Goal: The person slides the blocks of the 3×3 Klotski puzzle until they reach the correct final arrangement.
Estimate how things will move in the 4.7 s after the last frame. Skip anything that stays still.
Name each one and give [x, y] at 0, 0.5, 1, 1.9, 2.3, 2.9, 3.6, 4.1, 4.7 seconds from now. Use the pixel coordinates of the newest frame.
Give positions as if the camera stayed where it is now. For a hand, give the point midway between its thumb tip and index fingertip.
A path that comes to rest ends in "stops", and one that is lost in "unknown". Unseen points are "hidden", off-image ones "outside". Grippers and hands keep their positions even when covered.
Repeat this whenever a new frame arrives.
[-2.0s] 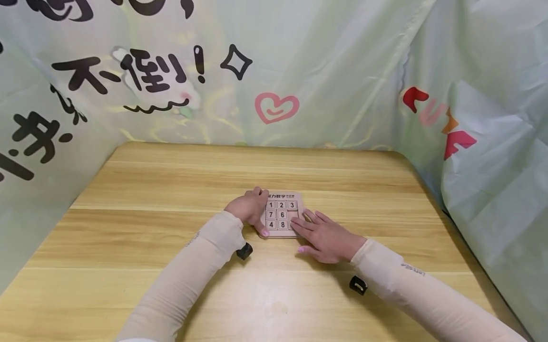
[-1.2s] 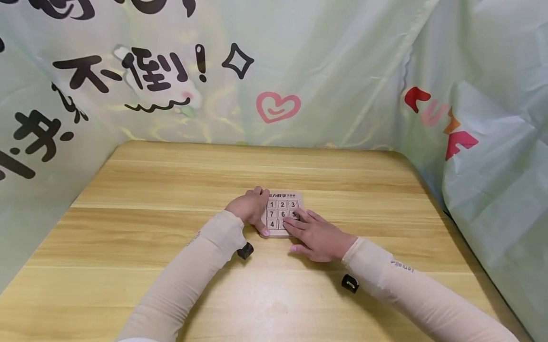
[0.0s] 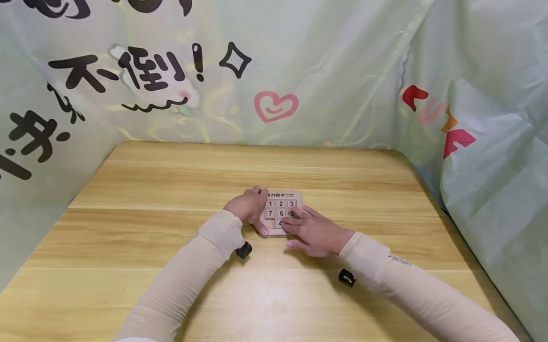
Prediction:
number 4 tile: [280, 223] hidden hidden [281, 224] [281, 214] [281, 214] [281, 214] [281, 214] [271, 213]
number 6 tile: [282, 213] [282, 213] [282, 213] [282, 213] [282, 213] [282, 213] [270, 221] stops
number 7 tile: [271, 214] [270, 214] [270, 224] [270, 224] [270, 224] [278, 223] stops
right hand: [287, 236] [278, 227] [281, 235] [285, 235] [285, 228] [284, 237] [276, 234] [285, 226] [288, 224]

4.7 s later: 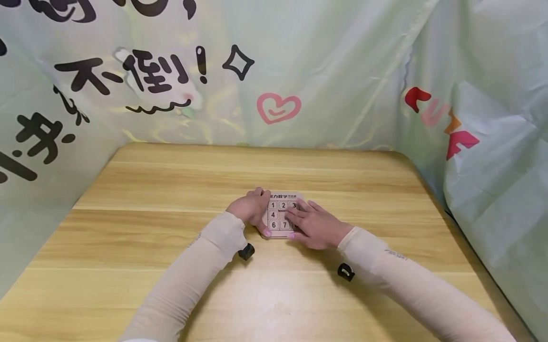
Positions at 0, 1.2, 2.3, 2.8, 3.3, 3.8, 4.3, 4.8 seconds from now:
number 6 tile: [273, 225] [273, 225] [273, 225] [273, 225] [275, 224] [285, 225] stops
number 7 tile: [284, 225] [284, 225] [292, 224] stops
right hand: [290, 226] [298, 231] [294, 236] [297, 237] [280, 237] [293, 236] [303, 233] [293, 229]

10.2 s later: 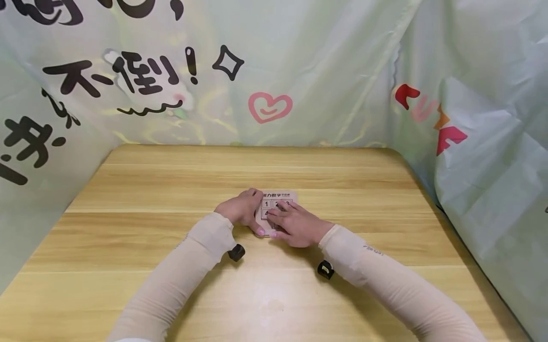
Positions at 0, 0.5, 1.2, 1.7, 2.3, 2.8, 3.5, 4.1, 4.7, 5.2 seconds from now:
number 6 tile: [278, 223] [278, 223] [278, 223] [278, 223] [278, 223] [278, 223] [280, 224] [289, 223] stops
number 7 tile: hidden hidden hidden hidden hidden [289, 223] [288, 212] [288, 212] [288, 212] [279, 213]

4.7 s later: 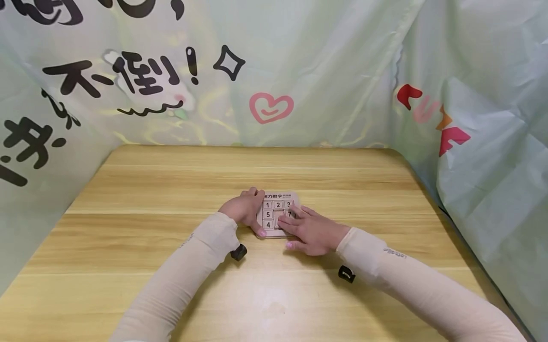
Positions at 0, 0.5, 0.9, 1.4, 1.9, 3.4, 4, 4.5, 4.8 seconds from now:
number 5 tile: [268, 215] [268, 215] [268, 215] [268, 215] [268, 215] [269, 215] [279, 214] stops
number 7 tile: [289, 214] [281, 215] [280, 216] [280, 216] [280, 216] [280, 216] [280, 216] [275, 220] [273, 222]
right hand: [286, 234] [289, 227] [295, 234] [294, 226] [292, 236] [275, 224] [287, 226] [277, 229] [277, 225]

